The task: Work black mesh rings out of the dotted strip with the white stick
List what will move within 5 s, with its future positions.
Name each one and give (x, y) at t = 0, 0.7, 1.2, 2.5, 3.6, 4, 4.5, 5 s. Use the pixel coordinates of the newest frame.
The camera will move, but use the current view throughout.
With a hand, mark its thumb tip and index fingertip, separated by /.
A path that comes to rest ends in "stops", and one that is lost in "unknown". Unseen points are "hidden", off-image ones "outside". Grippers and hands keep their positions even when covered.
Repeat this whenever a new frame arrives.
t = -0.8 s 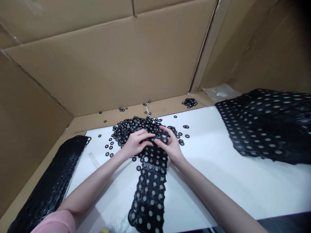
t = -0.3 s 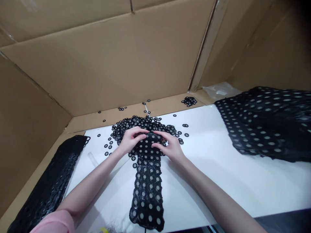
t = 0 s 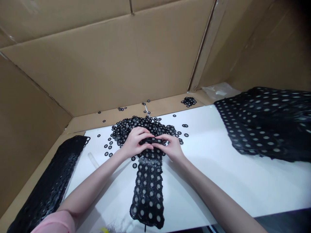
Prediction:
left hand: (154, 146)/(154, 137) (154, 144)/(151, 141) (155, 141)/(153, 140) (148, 142)/(150, 145) (146, 147)/(145, 150) (145, 148)/(145, 151) (143, 145)/(149, 142) (148, 147)/(147, 150)
right hand: (152, 143)/(154, 139) (154, 144)/(156, 145) (152, 144)/(157, 144) (149, 146)/(156, 154) (150, 149)/(158, 154) (150, 150)/(157, 155) (151, 148)/(156, 152) (150, 150)/(159, 154)

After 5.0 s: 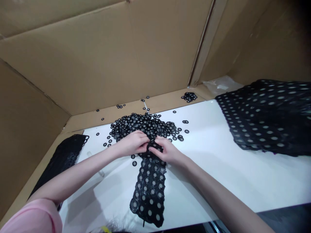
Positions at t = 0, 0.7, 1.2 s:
left hand: (148, 144)/(147, 147) (152, 139)/(151, 143) (132, 115)/(135, 119)

